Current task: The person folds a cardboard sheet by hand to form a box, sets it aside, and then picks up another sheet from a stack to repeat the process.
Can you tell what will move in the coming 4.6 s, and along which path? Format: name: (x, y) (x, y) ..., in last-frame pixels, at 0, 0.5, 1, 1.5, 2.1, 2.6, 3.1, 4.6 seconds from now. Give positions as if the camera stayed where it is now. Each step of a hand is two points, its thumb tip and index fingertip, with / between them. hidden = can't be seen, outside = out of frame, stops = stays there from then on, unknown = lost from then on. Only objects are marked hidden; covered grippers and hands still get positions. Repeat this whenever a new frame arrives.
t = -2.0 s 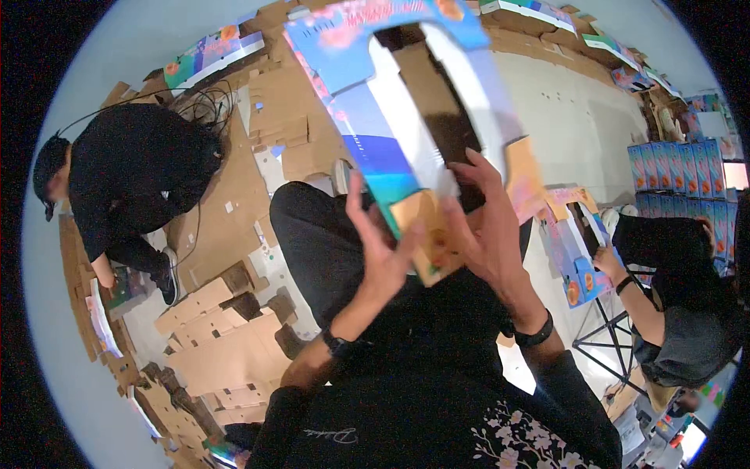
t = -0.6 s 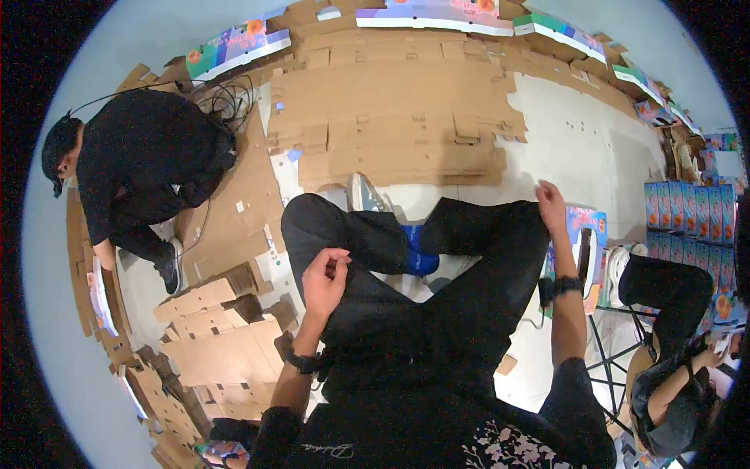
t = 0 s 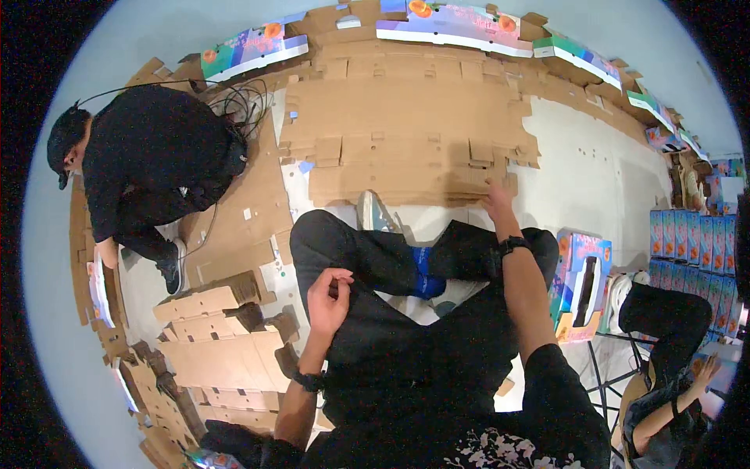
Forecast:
printed cardboard sheet / peach box: (408, 150) (406, 149) (441, 206) (459, 247) (417, 287) (411, 294) (404, 277) (437, 289)
left hand: (342, 278)/(347, 273) (344, 277)/(348, 272) (383, 293)/(387, 281) (471, 295)/(473, 257) (377, 382)/(390, 361) (372, 374)/(373, 344) (341, 384)/(339, 364) (376, 310)/(358, 277)
right hand: (485, 178)/(488, 181) (478, 146)/(475, 150) (524, 301)/(494, 293) (345, 361)/(332, 365) (516, 371)/(521, 351) (552, 350)/(552, 314) (495, 346)/(517, 299) (502, 317)/(512, 296)

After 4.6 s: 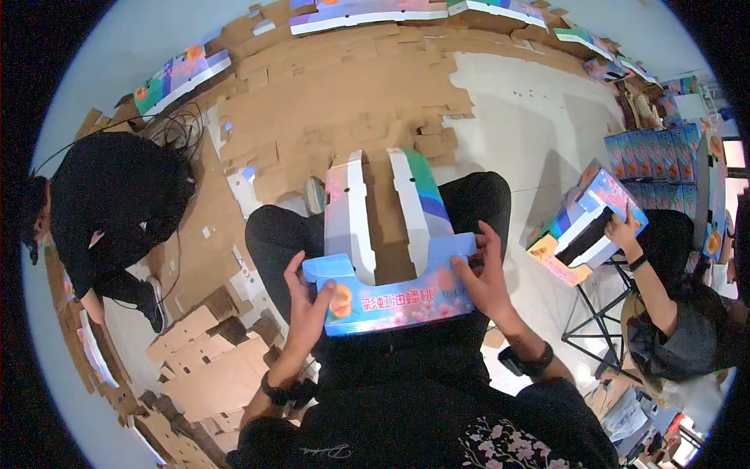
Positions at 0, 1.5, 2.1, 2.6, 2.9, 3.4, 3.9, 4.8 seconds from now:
printed cardboard sheet / peach box: (389, 249) (367, 200) (374, 191) (365, 132) (388, 251) (392, 247) (389, 239) (374, 222)
left hand: (330, 280)/(307, 254) (270, 209)/(186, 162) (234, 173)/(237, 143) (220, 175)/(248, 135) (311, 231)/(326, 219) (307, 310)/(286, 287) (355, 315)/(307, 266) (324, 264)/(318, 240)
right hand: (459, 258)/(465, 236) (484, 279)/(483, 224) (537, 201)/(573, 144) (472, 189)/(495, 144) (449, 226)/(452, 206) (489, 285)/(499, 256) (456, 293)/(477, 233) (444, 255)/(441, 225)

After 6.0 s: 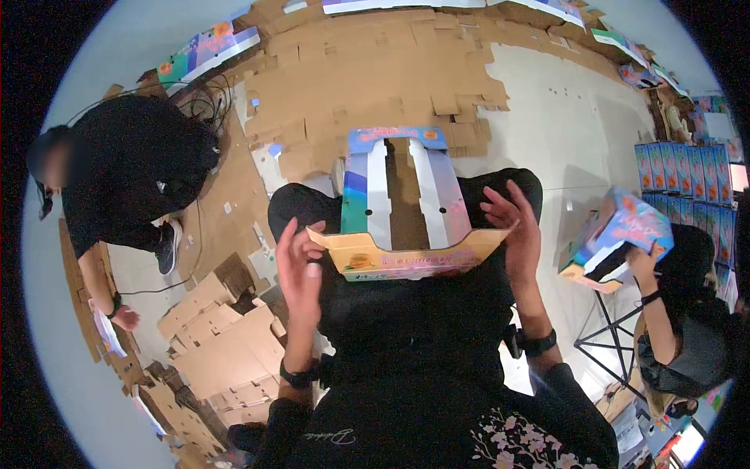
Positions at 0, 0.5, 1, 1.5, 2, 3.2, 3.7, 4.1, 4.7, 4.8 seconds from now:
printed cardboard sheet / peach box: (404, 209) (402, 205) (401, 204) (408, 167) (591, 189) (563, 233) stops
stack of flat cardboard sheets: (225, 352) (225, 352) (225, 352) (225, 352) (225, 352) (225, 352) (225, 352) (219, 349) (219, 358) (216, 368)
left hand: (309, 256)/(294, 218) (347, 204)/(348, 189) (347, 204)/(341, 193) (384, 247)/(342, 196) (364, 254)/(365, 235) (276, 323)/(287, 325) (275, 320)/(259, 320) (267, 322)/(253, 315) (220, 363)/(213, 354) (203, 383)/(199, 373)
right hand: (523, 206)/(511, 181) (461, 192)/(458, 186) (454, 196)/(458, 183) (401, 232)/(432, 183) (605, 222)/(608, 216) (535, 219)/(540, 204) stops

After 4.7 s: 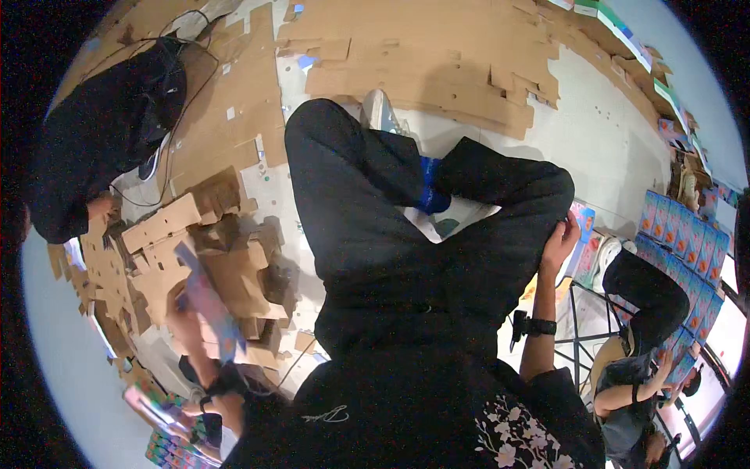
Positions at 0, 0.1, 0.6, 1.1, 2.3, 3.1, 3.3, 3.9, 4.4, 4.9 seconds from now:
stack of flat cardboard sheets: (193, 293) (187, 303) (192, 288) (199, 281) (196, 285) (195, 306) (262, 304) (300, 382) (503, 401) (434, 211)
left hand: (189, 295)/(183, 283) (166, 317)/(163, 304) (264, 268)/(243, 250) (272, 242)/(247, 240) (268, 240)/(251, 242) (250, 376)/(234, 356) (323, 436)/(314, 405) outside outside (281, 363)/(303, 345)
right hand: (563, 222)/(570, 212) (564, 222)/(570, 212) (563, 222)/(569, 213) (563, 224)/(568, 215) (563, 224)/(568, 217) (380, 192)/(364, 181) (228, 203)/(251, 210) (248, 273)/(248, 251) (565, 230)/(524, 203) (543, 249)/(529, 234)

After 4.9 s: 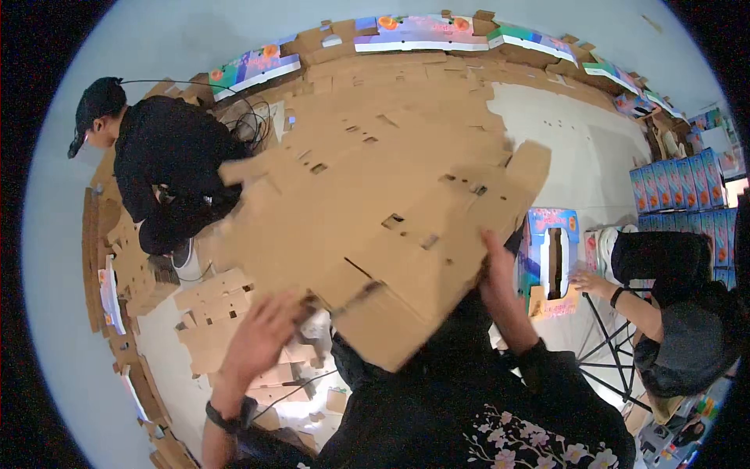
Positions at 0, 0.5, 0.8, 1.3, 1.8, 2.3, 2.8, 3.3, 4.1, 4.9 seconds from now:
stack of flat cardboard sheets: (375, 217) (374, 179) (376, 175) (372, 174) (372, 170) (370, 126) (363, 41) (378, 113) stops
left hand: (284, 340)/(299, 320) (291, 240)/(282, 236) (294, 239)/(289, 227) (287, 224)/(278, 213) (276, 224)/(280, 219) (244, 128)/(243, 115) (225, 69)/(208, 59) (286, 207)/(287, 206) (290, 310)/(285, 306) (269, 307)/(276, 303)
right hand: (484, 232)/(478, 231) (409, 216)/(412, 219) (430, 228)/(421, 240) (519, 170)/(516, 161) (510, 171)/(504, 169) (512, 77)/(506, 77) (536, 32)/(536, 25) (453, 178)/(454, 175) (451, 200)/(448, 197) (446, 205)/(444, 200)

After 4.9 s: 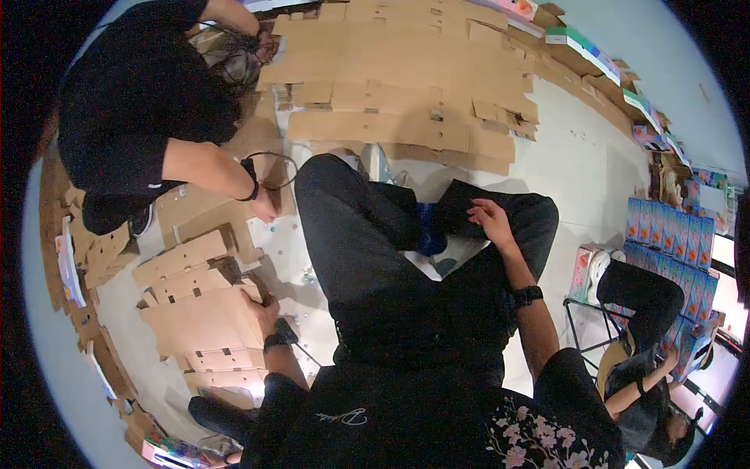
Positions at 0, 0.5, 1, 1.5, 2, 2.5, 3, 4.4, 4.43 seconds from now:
stack of flat cardboard sheets: (205, 317) (221, 353) (285, 395) (296, 396) (308, 412) (362, 421) (384, 450) (562, 284) (556, 275)
left hand: (244, 290)/(252, 283) (269, 393)/(274, 384) outside outside/(306, 463) (234, 341)/(245, 305) (228, 18)/(249, 30) (188, 326)/(208, 280) (297, 208)/(283, 190) (291, 194)/(286, 183)
right hand: (474, 208)/(472, 201) (400, 220)/(380, 211) (277, 324)/(262, 314) (292, 331)/(286, 345) (269, 357)/(285, 334) (347, 373)/(372, 335) (398, 424)/(391, 376) (503, 315)/(497, 300) (500, 311)/(493, 296)

